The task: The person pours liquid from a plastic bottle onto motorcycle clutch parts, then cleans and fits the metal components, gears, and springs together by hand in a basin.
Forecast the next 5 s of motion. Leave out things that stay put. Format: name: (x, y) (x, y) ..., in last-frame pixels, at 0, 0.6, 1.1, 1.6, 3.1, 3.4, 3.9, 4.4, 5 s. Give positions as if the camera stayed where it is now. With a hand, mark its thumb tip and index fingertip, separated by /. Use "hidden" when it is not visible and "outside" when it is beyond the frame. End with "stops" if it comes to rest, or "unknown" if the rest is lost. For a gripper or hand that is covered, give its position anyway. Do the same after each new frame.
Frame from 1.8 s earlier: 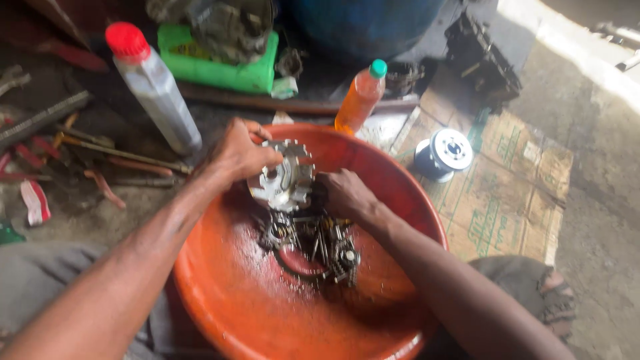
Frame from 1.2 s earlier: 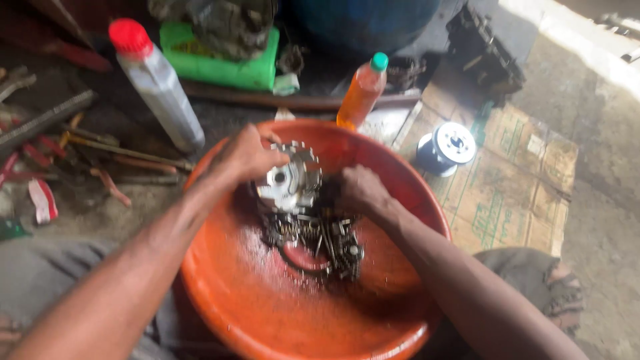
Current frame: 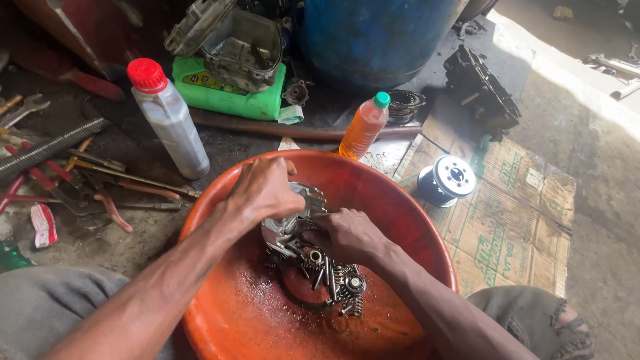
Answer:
silver clutch basket with ring gear: (295, 218) (309, 219) (297, 178) (281, 191) (303, 205) (295, 191) (303, 178) (300, 198) (304, 201)
dark oily scrubbing pad: (315, 234) (315, 237) (334, 205) hidden (329, 200) (318, 187) (333, 184) (308, 188) (304, 162)
pile of springs, bolts and small metal parts: (322, 275) (322, 275) (322, 275) (307, 278) (322, 271) stops
left hand: (290, 198)/(291, 169) (319, 221)/(318, 185) (283, 152)/(309, 159) (277, 156)/(300, 169) (282, 149)/(291, 172) (291, 139)/(321, 166) (284, 161)/(301, 172) (285, 148)/(304, 175) (281, 158)/(323, 167)
right hand: (310, 238)/(314, 233) (309, 240)/(315, 234) (327, 207)/(325, 196) (316, 277)/(309, 273) (328, 213)/(318, 206) (318, 195)/(310, 201) (331, 192)/(330, 190) (306, 188)/(300, 191) (322, 153)/(320, 168)

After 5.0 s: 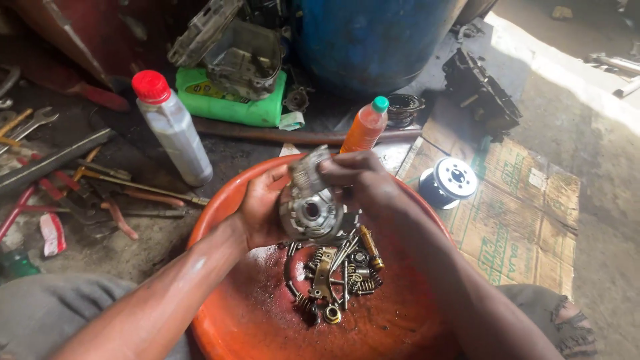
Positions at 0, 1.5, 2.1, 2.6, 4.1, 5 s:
silver clutch basket with ring gear: (311, 207) (303, 201) (299, 202) (302, 209) (288, 197) (292, 209)
dark oily scrubbing pad: (311, 170) (313, 226) (313, 223) (315, 227) (333, 204) (304, 225)
left hand: (289, 165)/(329, 175) (297, 174)/(313, 170) (295, 174)/(314, 168) (300, 175)/(319, 166) (279, 157)/(308, 176) (291, 168)/(313, 185)
right hand: (329, 160)/(326, 176) (308, 224)/(314, 217) (308, 222)/(317, 219) (307, 225)/(315, 217) (335, 211)/(340, 215) (297, 234)/(301, 235)

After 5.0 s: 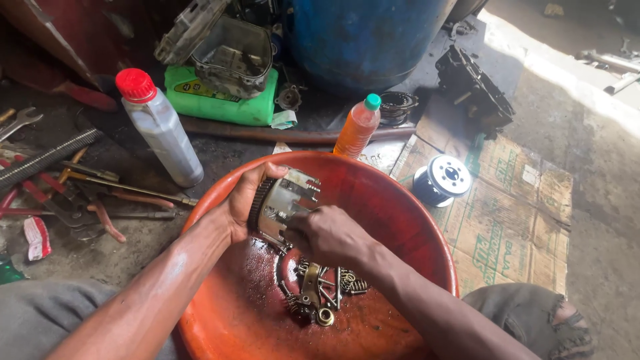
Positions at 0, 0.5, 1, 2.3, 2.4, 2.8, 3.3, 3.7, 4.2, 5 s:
silver clutch basket with ring gear: (283, 208) (284, 207) (283, 211) (284, 211) (284, 210) (284, 210) (275, 197) (282, 205) (285, 209) (278, 204)
dark oily scrubbing pad: (296, 224) (299, 222) (300, 224) (302, 225) (301, 222) (302, 222) (320, 215) (311, 207) (300, 228) (327, 208)
left hand: (281, 166)/(304, 183) (281, 171)/(305, 187) (285, 169)/(308, 184) (283, 170)/(304, 190) (282, 169)/(304, 186) (281, 174)/(300, 191) (267, 157)/(295, 176) (277, 162)/(302, 183) (283, 173)/(302, 199) (273, 159)/(299, 188)
right hand: (289, 233)/(294, 234) (291, 228)/(299, 221) (292, 234)/(306, 231) (296, 234)/(301, 229) (296, 227)/(301, 224) (299, 228)/(309, 230) (326, 209)/(336, 212) (308, 218)/(304, 211) (297, 235)/(309, 238) (325, 221)/(322, 221)

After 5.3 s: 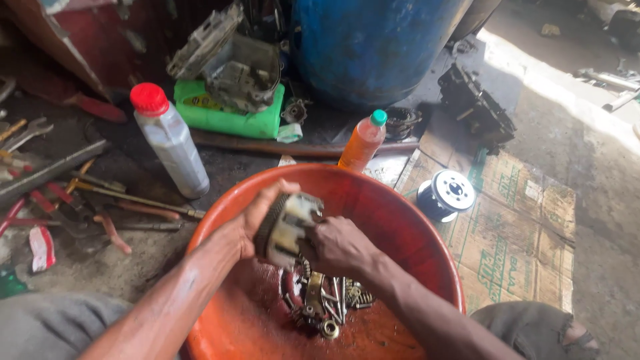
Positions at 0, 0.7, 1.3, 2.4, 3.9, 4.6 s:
dark oily scrubbing pad: (308, 242) (305, 236) (329, 228) (329, 230) (329, 225) (312, 236)
left hand: (292, 187)/(309, 214) (282, 181)/(299, 207) (281, 178)/(303, 205) (280, 171)/(305, 199) (282, 184)/(301, 214) (290, 186)/(303, 221)
right hand: (302, 243)/(311, 243) (309, 241)/(307, 242) (334, 238)/(347, 244) (331, 228)/(351, 227) (339, 232)/(338, 231) (305, 240)/(308, 242)

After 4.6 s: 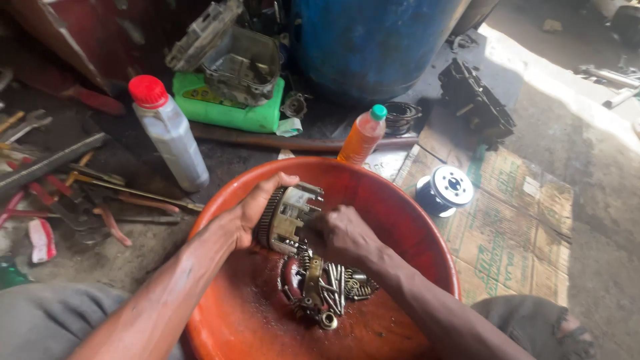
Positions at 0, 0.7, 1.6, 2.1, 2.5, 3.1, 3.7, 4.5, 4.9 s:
dark oily scrubbing pad: (314, 230) (333, 216) (306, 235) (326, 235) (320, 224) (314, 231) (334, 228) (320, 225) (330, 235)
left hand: (293, 181)/(305, 216) (277, 170)/(305, 196) (289, 177)/(306, 205) (283, 176)/(302, 199) (285, 174)/(306, 197) (291, 179)/(310, 203) (281, 172)/(308, 199) (290, 178)/(309, 210) (280, 174)/(304, 205)
right hand: (307, 234)/(310, 237) (333, 213)/(338, 219) (302, 242)/(302, 243) (334, 233)/(334, 235) (318, 228)/(316, 219) (308, 230)/(309, 229) (329, 236)/(334, 235) (311, 229)/(310, 223) (326, 241)/(331, 241)

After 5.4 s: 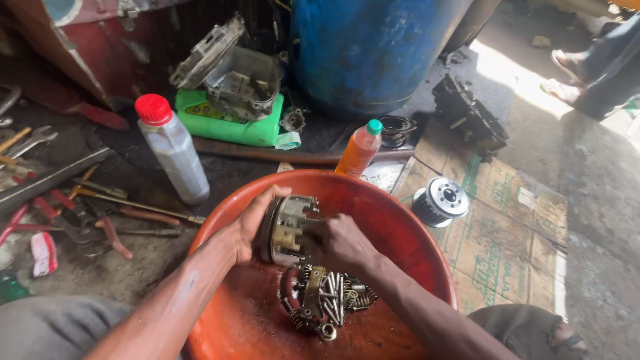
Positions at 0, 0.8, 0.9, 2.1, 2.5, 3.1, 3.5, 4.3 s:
silver clutch basket with ring gear: (287, 231) (285, 224) (286, 225) (287, 217) (275, 213) (283, 217) (284, 236) (281, 247)
dark oily scrubbing pad: (313, 237) (324, 217) (324, 201) (284, 237) (318, 239) (321, 237) (323, 205) (313, 212)
left hand: (287, 193)/(305, 219) (288, 188)/(305, 213) (289, 188)/(307, 214) (276, 178)/(301, 205) (259, 172)/(290, 195) (273, 176)/(296, 197) (302, 196)/(309, 210) (294, 202)/(305, 211)
right hand: (306, 240)/(302, 233) (329, 224)/(337, 229) (332, 208)/(333, 215) (290, 251)/(302, 250) (320, 251)/(321, 239) (313, 257)/(325, 242) (311, 215)/(316, 207) (308, 220)/(305, 214)

